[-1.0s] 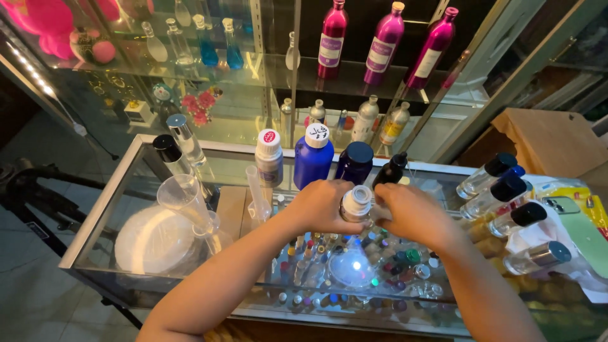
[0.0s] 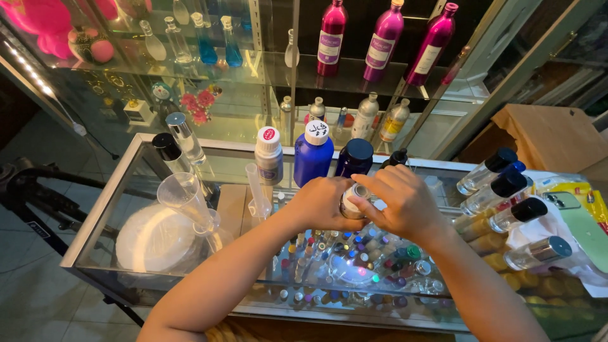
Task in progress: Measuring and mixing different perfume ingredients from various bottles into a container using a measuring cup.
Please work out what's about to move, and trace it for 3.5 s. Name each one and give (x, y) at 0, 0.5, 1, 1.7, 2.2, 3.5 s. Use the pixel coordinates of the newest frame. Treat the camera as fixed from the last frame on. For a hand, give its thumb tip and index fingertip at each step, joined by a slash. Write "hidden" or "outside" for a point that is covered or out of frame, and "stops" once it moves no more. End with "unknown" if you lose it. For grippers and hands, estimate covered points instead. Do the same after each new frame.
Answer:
right hand: (352, 197)/(354, 181) (353, 195)/(354, 183) (351, 197)/(349, 184) (350, 197)/(347, 182) (363, 199)/(346, 182) (367, 195)/(348, 185)

